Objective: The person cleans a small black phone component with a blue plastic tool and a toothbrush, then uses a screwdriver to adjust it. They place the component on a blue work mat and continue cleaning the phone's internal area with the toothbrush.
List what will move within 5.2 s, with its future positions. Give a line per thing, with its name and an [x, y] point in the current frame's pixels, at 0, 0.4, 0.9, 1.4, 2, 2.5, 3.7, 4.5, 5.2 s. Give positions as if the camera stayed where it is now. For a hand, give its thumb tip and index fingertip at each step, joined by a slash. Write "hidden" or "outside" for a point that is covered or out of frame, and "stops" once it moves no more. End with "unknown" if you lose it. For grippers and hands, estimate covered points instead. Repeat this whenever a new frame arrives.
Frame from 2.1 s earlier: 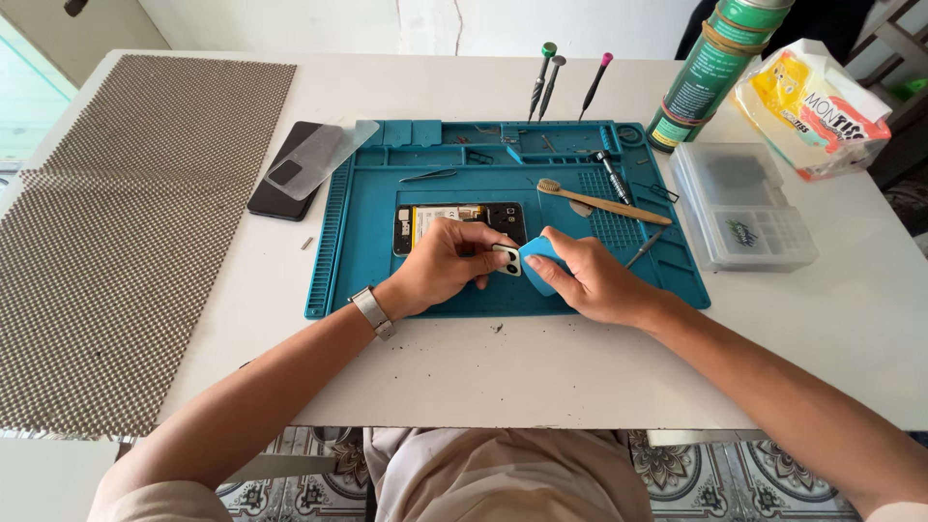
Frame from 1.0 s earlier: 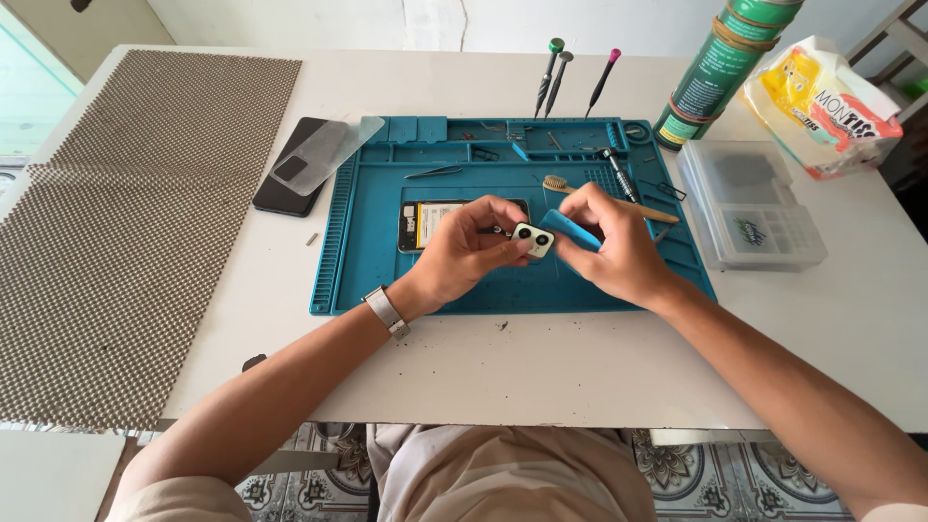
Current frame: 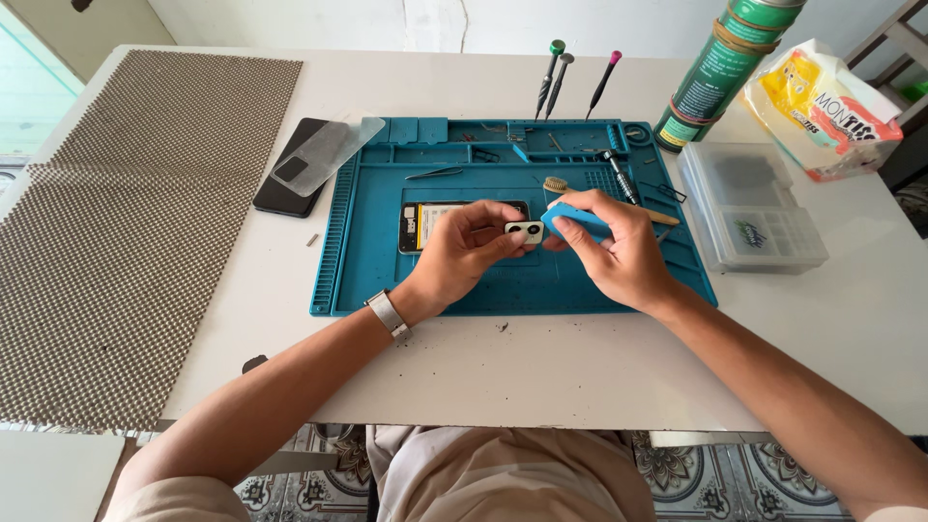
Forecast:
blue plastic pry tool: [574, 222] [566, 230] [560, 234] [561, 236] [565, 237] [571, 229] [571, 230] [568, 233] [563, 240]
left hand: [517, 239]/[521, 224] [515, 235]/[523, 228] [520, 242]/[525, 236] [516, 236]/[522, 231] [517, 233]/[525, 226] [513, 218]/[521, 209] [518, 233]/[510, 226] [522, 246]/[513, 240] [519, 228]/[509, 222]
right hand: [557, 225]/[552, 209] [552, 234]/[547, 215] [544, 240]/[539, 226] [545, 240]/[541, 225] [548, 241]/[543, 240] [561, 228]/[558, 216] [556, 232]/[555, 220] [553, 232]/[550, 213] [553, 242]/[546, 229]

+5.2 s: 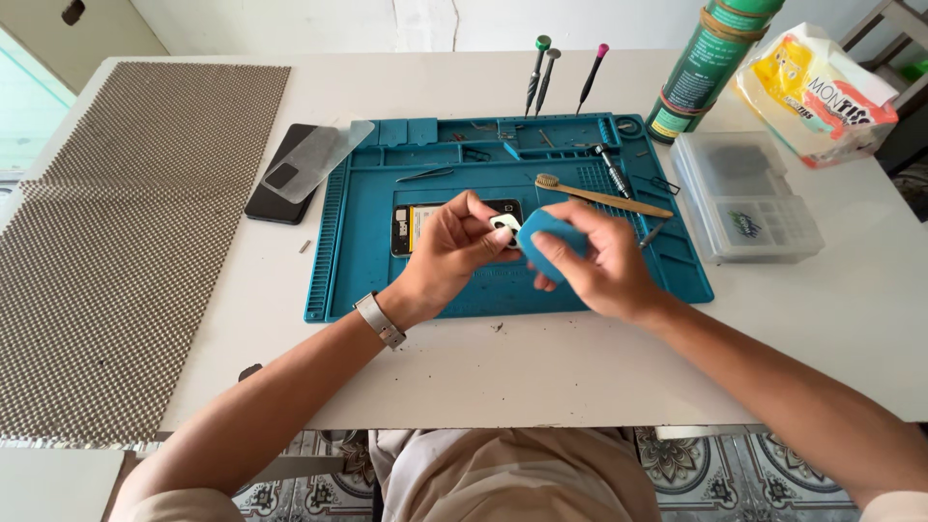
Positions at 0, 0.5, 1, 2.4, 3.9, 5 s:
small black and white camera cover: [506, 229] [499, 223] [476, 229] [517, 223] [515, 224] [503, 224]
blue plastic pry tool: [550, 242] [568, 226] [529, 283] [568, 223] [549, 212] [549, 212]
black precision screwdriver: [613, 171] [613, 171] [613, 171] [613, 171] [622, 145] [586, 241]
left hand: [505, 232]/[495, 226] [491, 224]/[497, 207] [489, 244]/[478, 212] [508, 237]/[519, 222] [503, 225]/[503, 207] [498, 224]/[508, 205]
right hand: [539, 244]/[533, 232] [552, 233]/[549, 214] [523, 288]/[506, 271] [560, 222]/[543, 216] [603, 165]/[623, 155] [553, 235]/[539, 217]

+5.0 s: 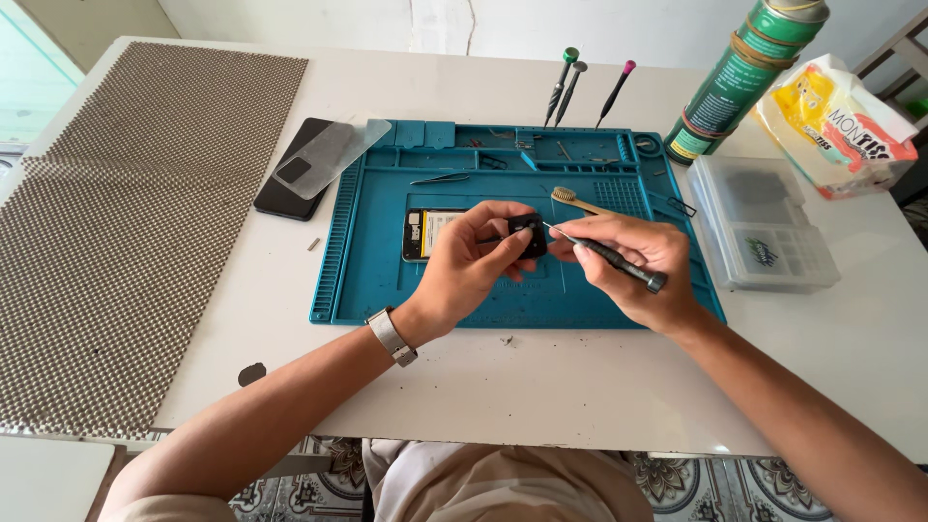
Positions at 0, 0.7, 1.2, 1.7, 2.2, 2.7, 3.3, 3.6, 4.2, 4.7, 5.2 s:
small black and white camera cover: [528, 235] [528, 236] [524, 236] [529, 237] [529, 238] [527, 236] [528, 239] [539, 243] [538, 247] [537, 243] [498, 209]
black precision screwdriver: [615, 260] [610, 268] [608, 266] [614, 275] [616, 278] [610, 281] [632, 291] [633, 285] [619, 290] [610, 290] [678, 179]
left hand: [523, 235]/[534, 216] [523, 237]/[535, 218] [531, 244]/[537, 218] [532, 244]/[540, 237] [531, 242]/[542, 235] [526, 241]/[537, 233] [528, 244]/[538, 237] [538, 250]/[550, 241] [539, 252]/[550, 243] [536, 245]/[542, 241] [503, 211]/[509, 207]
right hand: [580, 251]/[567, 231] [573, 255]/[561, 239] [574, 251]/[563, 234] [572, 255]/[560, 237] [568, 261]/[555, 240] [568, 257]/[556, 232] [571, 266]/[557, 248] [567, 270]/[556, 242] [595, 254]/[585, 242] [590, 254]/[580, 250] [650, 175]/[676, 172]

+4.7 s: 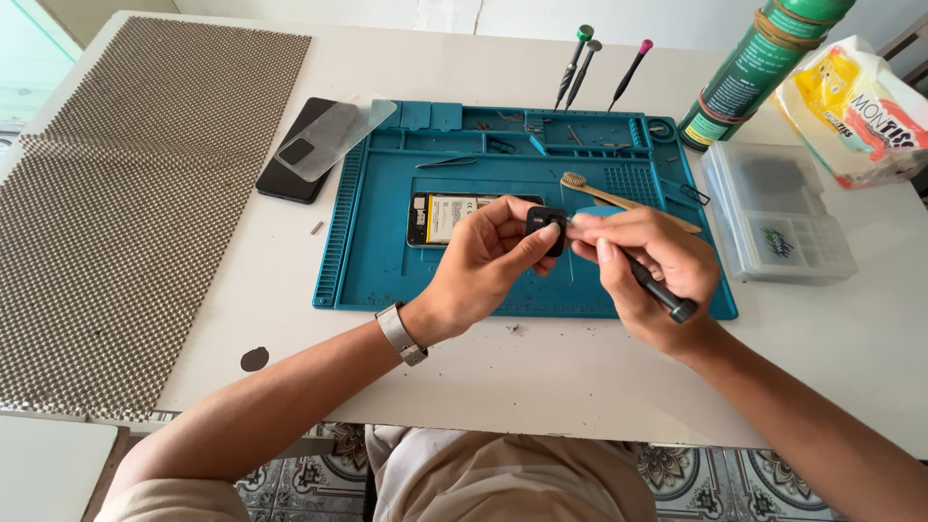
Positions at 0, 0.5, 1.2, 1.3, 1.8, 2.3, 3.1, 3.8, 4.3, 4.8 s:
small black and white camera cover: [547, 229] [506, 193] [537, 218] [537, 218] [537, 220] [542, 224] stops
blue plastic pry tool: [599, 213] [599, 213] [607, 205] [606, 201] [611, 217] [623, 229] [641, 237] [648, 232] [661, 240] [651, 236]
black precision screwdriver: [651, 284] [694, 161] [680, 166] stops
left hand: [545, 231]/[552, 227] [511, 195]/[518, 191] [542, 224]/[551, 214] [543, 225]/[552, 215] [543, 227]/[549, 223] [546, 231]/[552, 230] [544, 229]/[550, 225] [552, 248]/[551, 225] stops
right hand: [602, 240]/[592, 236] [664, 159]/[692, 156] [613, 211]/[607, 201] [617, 208]/[609, 197] [608, 221]/[607, 194] [596, 241]/[611, 208] [612, 226]/[621, 209] [629, 234]/[639, 229] [655, 226]/[651, 218] [645, 247]/[654, 214]

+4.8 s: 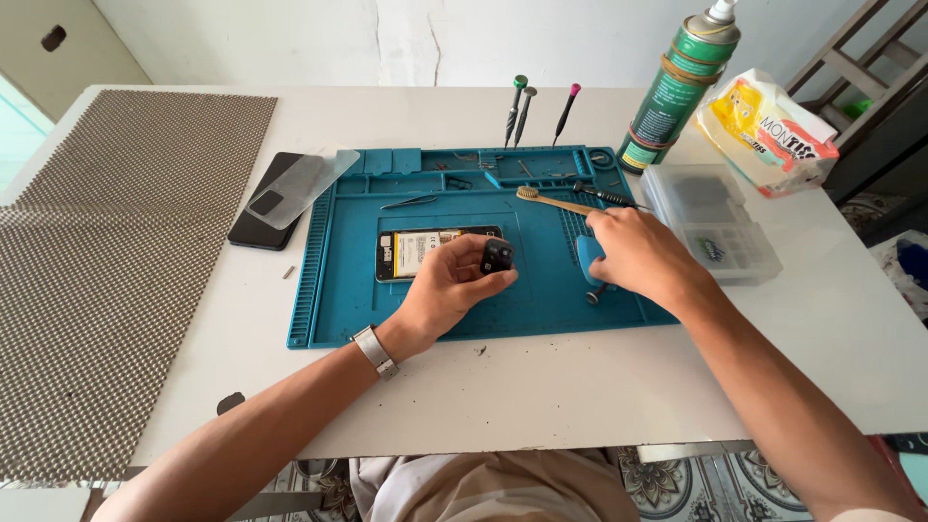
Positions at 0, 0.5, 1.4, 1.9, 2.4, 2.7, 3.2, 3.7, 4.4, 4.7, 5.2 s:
blue plastic pry tool: [589, 258] [609, 258] [590, 246] [593, 247] [595, 246] [599, 243] [612, 239] [627, 234] stops
thin grey metal pick: hidden [579, 249] hidden hidden hidden hidden [551, 247] [522, 245] stops
right hand: [593, 268]/[598, 238] [594, 227]/[598, 218] [585, 264]/[581, 246] [588, 264]/[588, 248] [594, 262]/[594, 248] [599, 257]/[600, 246] [560, 251]/[564, 245] [524, 253]/[523, 247] [517, 252]/[515, 252] [519, 254]/[516, 258] [521, 250]/[517, 263]

